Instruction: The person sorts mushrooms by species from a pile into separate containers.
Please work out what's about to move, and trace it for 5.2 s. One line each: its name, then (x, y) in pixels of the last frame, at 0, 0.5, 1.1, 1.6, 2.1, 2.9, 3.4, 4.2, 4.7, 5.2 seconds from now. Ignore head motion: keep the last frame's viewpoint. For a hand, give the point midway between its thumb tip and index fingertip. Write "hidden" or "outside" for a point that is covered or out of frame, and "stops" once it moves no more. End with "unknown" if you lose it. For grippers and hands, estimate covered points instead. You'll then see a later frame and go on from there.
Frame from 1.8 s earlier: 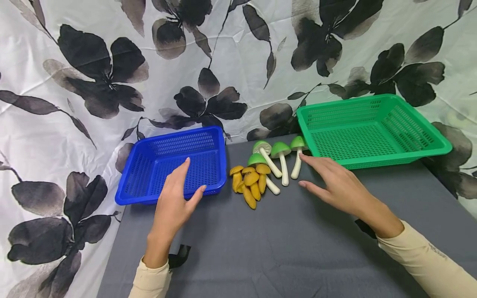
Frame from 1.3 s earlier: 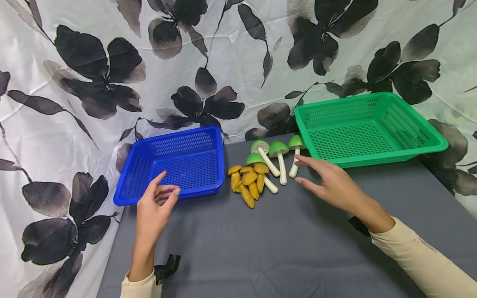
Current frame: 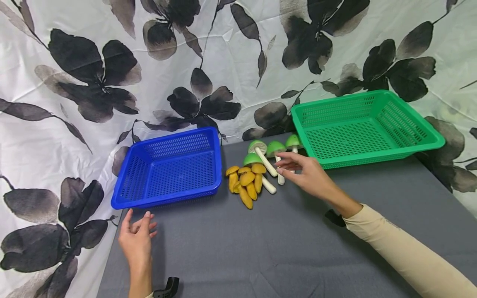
yellow toy mushroom: (258, 176) (258, 176) (258, 176) (258, 176) (258, 176) (259, 178) (260, 175) (258, 172) (256, 169) (253, 167)
left hand: (144, 210) (143, 209) (140, 204) stops
right hand: (282, 163) (277, 164) (267, 166) (263, 170) (262, 170) (262, 172) (263, 168) (263, 163) (260, 159) (258, 157)

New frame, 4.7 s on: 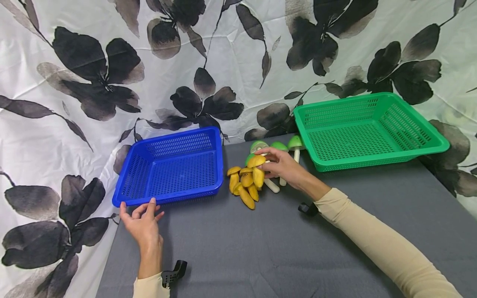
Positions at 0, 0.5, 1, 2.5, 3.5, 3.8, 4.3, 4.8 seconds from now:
yellow toy mushroom: (258, 170) (255, 168) (253, 168) (223, 160) (201, 153) (197, 151) (195, 146) (194, 142)
right hand: (262, 160) (260, 158) (256, 159) (225, 152) (204, 146) (201, 144) (200, 139) (201, 135)

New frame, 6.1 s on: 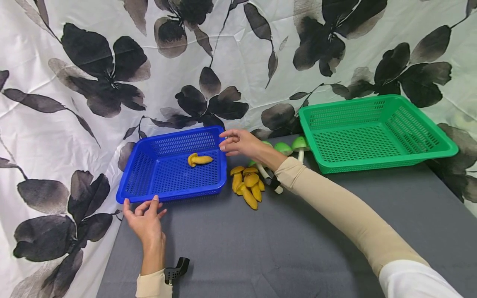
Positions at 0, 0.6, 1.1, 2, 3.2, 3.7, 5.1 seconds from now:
right hand: (225, 141) (238, 152) (248, 162) (256, 175) (257, 184) (258, 186) (257, 172)

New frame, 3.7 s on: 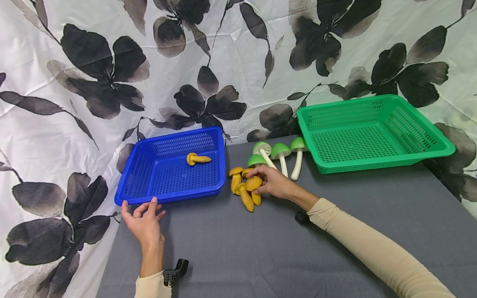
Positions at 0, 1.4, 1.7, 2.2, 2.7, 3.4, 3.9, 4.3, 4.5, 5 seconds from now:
yellow toy mushroom: (255, 190) (253, 179) (251, 175) (244, 167) (239, 160) (231, 154) (223, 150) (221, 147) (218, 145) (211, 145)
right hand: (256, 186) (255, 172) (253, 167) (247, 159) (241, 152) (233, 145) (226, 141) (224, 138) (221, 137) (214, 137)

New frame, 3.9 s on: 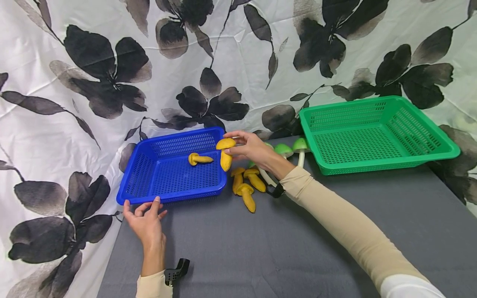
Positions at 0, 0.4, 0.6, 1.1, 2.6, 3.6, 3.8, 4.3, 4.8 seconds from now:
yellow toy mushroom: (226, 153) (224, 150) (220, 148) (213, 148) (208, 182) stops
right hand: (229, 144) (227, 141) (224, 140) (217, 139) (222, 136) (235, 152) (238, 157) (244, 170) (247, 179)

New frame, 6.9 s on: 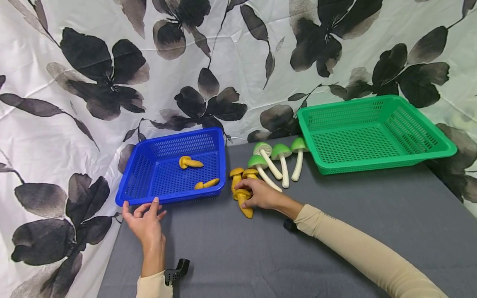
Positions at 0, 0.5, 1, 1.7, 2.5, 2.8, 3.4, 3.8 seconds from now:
yellow toy mushroom: (244, 204) (244, 204) (246, 203) (247, 192) (242, 177) (238, 172) (227, 166) (223, 162)
right hand: (244, 199) (244, 198) (244, 198) (248, 187) (243, 170) (239, 166) (229, 159) (224, 156)

